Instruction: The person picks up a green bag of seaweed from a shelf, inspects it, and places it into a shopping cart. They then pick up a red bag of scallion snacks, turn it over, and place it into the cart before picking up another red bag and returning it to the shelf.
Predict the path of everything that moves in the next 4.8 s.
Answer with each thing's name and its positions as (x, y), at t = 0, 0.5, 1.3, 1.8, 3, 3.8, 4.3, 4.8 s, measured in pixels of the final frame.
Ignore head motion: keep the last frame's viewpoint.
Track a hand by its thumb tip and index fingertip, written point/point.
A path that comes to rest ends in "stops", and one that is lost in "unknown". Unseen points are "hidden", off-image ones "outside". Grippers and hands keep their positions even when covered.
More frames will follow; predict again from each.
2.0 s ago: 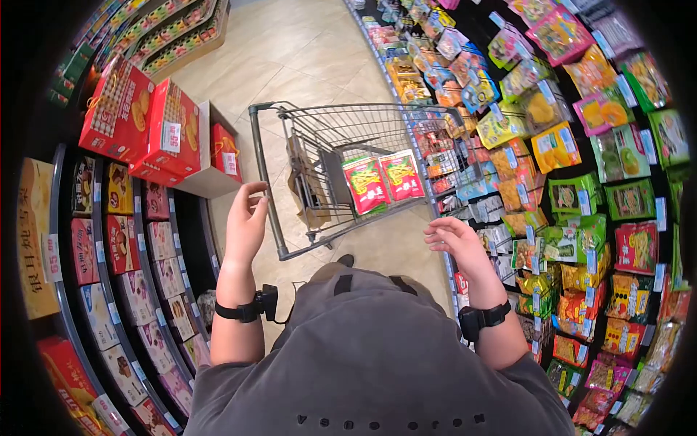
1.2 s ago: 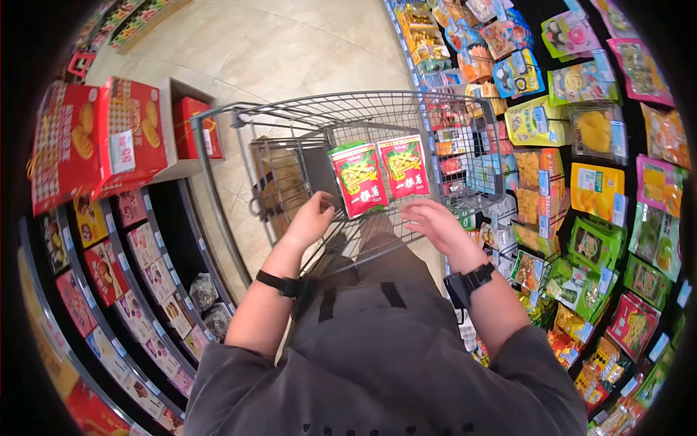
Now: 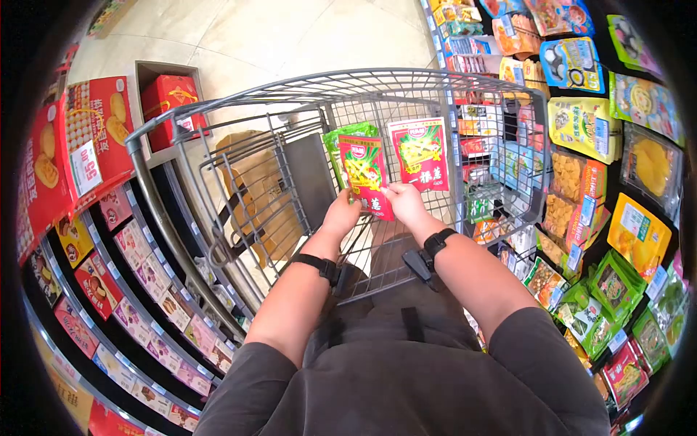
red scallion snack bag: (365, 174) (373, 262) outside (527, 432) (602, 405) (603, 408) (605, 408) (608, 403)
left hand: (357, 202)/(348, 189) (328, 284)/(319, 249) outside outside (615, 404)/(617, 401) (611, 411)/(615, 409) (614, 409)/(618, 406) (618, 405)/(621, 402)
right hand: (381, 189)/(385, 196) (414, 290)/(407, 297) outside (523, 435)/(522, 433) (588, 417)/(590, 415) (590, 419)/(592, 418) (592, 420)/(594, 417) (594, 415)/(596, 413)

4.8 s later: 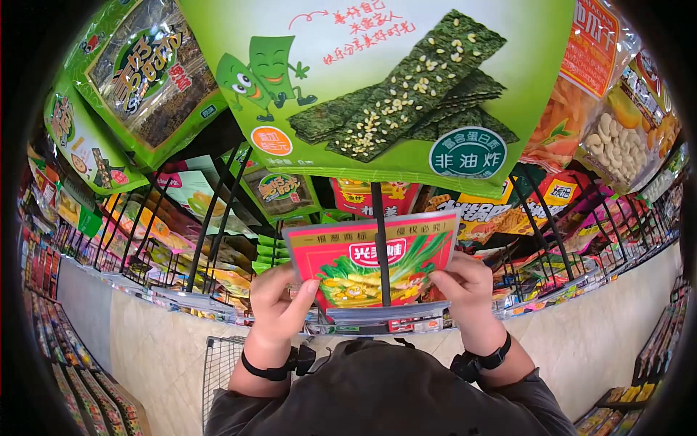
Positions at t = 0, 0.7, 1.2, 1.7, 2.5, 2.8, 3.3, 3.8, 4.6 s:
red scallion snack bag: (372, 267) (372, 206) (371, 196) stops
left hand: (316, 282)/(312, 272) (321, 191)/(316, 194) (299, 293)/(294, 278) (278, 421)/(275, 412) outside outside outside outside/(264, 434) (263, 417)/(264, 419)
right hand: (430, 276)/(427, 270) (418, 208)/(418, 208) (464, 295)/(459, 281) (452, 352)/(451, 344) (305, 431)/(290, 426) outside outside (258, 409)/(261, 409) (272, 410)/(277, 405)

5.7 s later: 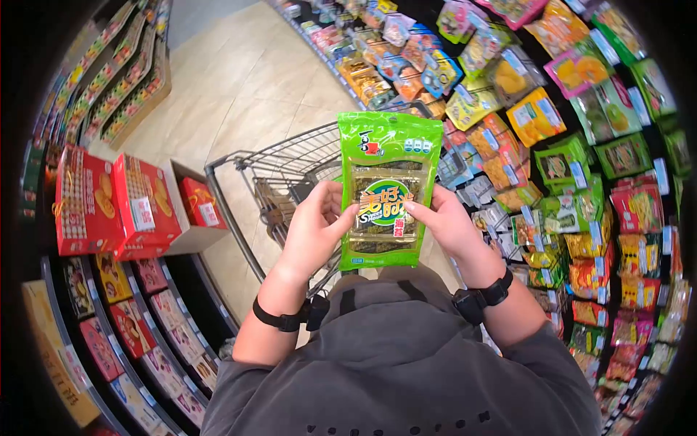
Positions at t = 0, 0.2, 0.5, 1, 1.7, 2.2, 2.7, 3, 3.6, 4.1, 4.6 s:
green seaweed bag: (386, 192) (427, 202) (496, 236) (561, 296) (602, 253) (618, 186) (619, 174) (616, 173) (620, 164) (622, 158) (622, 158)
left hand: (358, 209)/(350, 195) (405, 218)/(398, 199) (490, 242)/(491, 223) (576, 289)/(576, 278) (620, 244)/(619, 235) (626, 168)/(627, 162) (623, 155)/(622, 149) (618, 156)/(619, 147) (626, 147)/(625, 143) (626, 148)/(626, 139) (611, 165)/(613, 154)
right hand: (407, 205)/(400, 189) (453, 225)/(448, 206) (517, 258)/(512, 246) (576, 317)/(576, 308) (620, 273)/(615, 267) (636, 208)/(633, 206) (638, 194)/(637, 192) (635, 193)/(634, 191) (634, 179)/(632, 184) (632, 197)/(635, 191) (624, 268)/(624, 261)

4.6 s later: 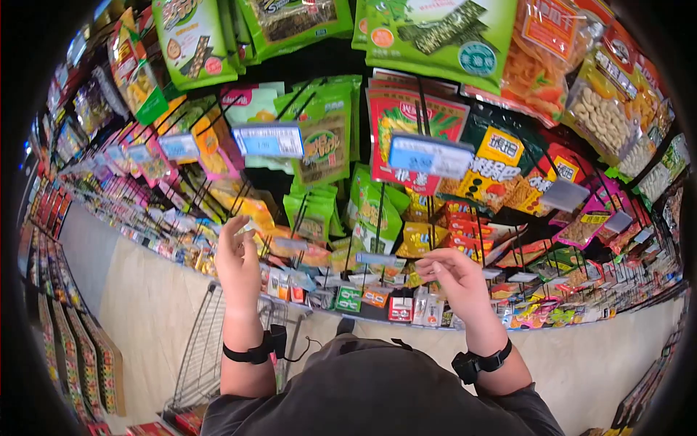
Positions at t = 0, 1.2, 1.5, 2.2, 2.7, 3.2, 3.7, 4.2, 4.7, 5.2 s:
green seaweed bag: (250, 377) (250, 377) (250, 377) (250, 377) (250, 377) (251, 377) (248, 379) (236, 377) (200, 409) (202, 423)
left hand: (249, 236)/(243, 218) outside outside (218, 415)/(217, 411) (251, 387)/(254, 388) (259, 383)/(255, 389) (258, 381)/(254, 387) (235, 389)/(236, 387) (198, 426)/(195, 419) (196, 431)/(189, 419)
right hand: (434, 267)/(427, 258) (273, 393)/(269, 391) (222, 413)/(220, 411) (223, 382)/(225, 380) (256, 371)/(260, 371) (259, 374)/(263, 370) (256, 380)/(257, 377) (247, 377)/(245, 374) (207, 407)/(214, 406) (207, 420)/(207, 411)

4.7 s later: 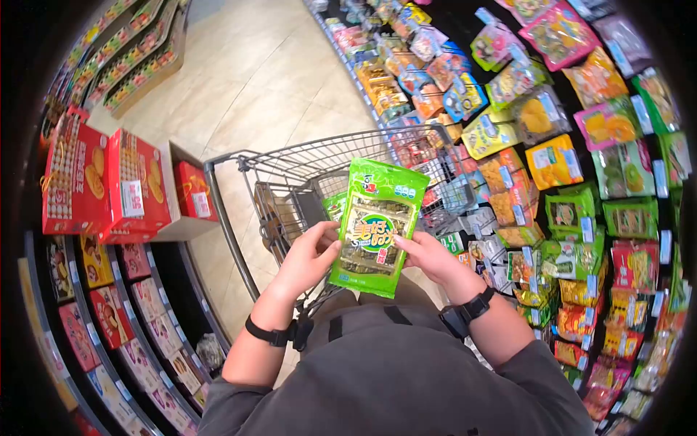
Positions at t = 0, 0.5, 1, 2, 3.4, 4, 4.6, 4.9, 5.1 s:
green seaweed bag: (377, 229) (476, 283) (562, 320) (622, 260) (628, 228) (629, 219) stops
left hand: (341, 245)/(340, 229) (439, 283)/(447, 259) (550, 311)/(558, 293) (622, 253)/(627, 236) (627, 220)/(631, 209) (629, 210)/(631, 198) (626, 201)/(627, 194) (619, 200)/(619, 194) (608, 215)/(606, 209)
right hand: (396, 237)/(385, 238) (507, 293)/(496, 276) (581, 331)/(580, 320) (624, 285)/(628, 271) (632, 252)/(631, 246) (634, 238)/(633, 237) (629, 257)/(628, 257) (621, 280)/(619, 276) (610, 297)/(609, 292)

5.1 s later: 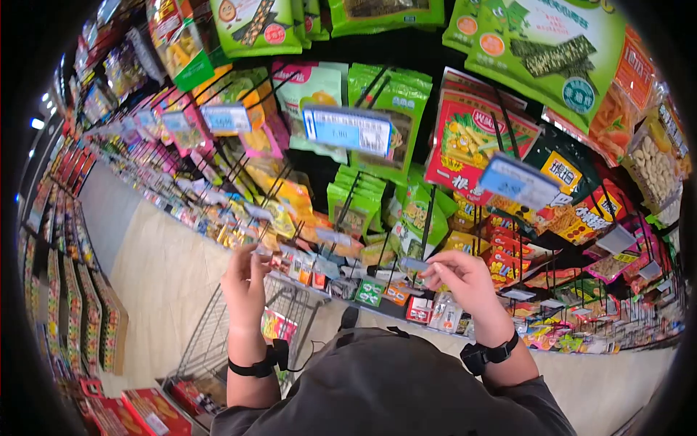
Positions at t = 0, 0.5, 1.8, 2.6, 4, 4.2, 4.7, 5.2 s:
green seaweed bag: hidden (267, 357) (267, 357) (267, 357) (263, 356) (251, 352) (209, 382) outside
left hand: (257, 256)/(258, 247) (240, 377)/(235, 366) outside (188, 415)/(184, 410) (258, 358)/(257, 362) (243, 358)/(243, 359) (205, 395)/(200, 390) outside
right hand: (437, 268)/(430, 263) (420, 337)/(411, 333) outside/(235, 435) (218, 377)/(219, 376) (265, 351)/(271, 350) (255, 348)/(261, 348) (208, 375)/(214, 377) outside/(194, 431)

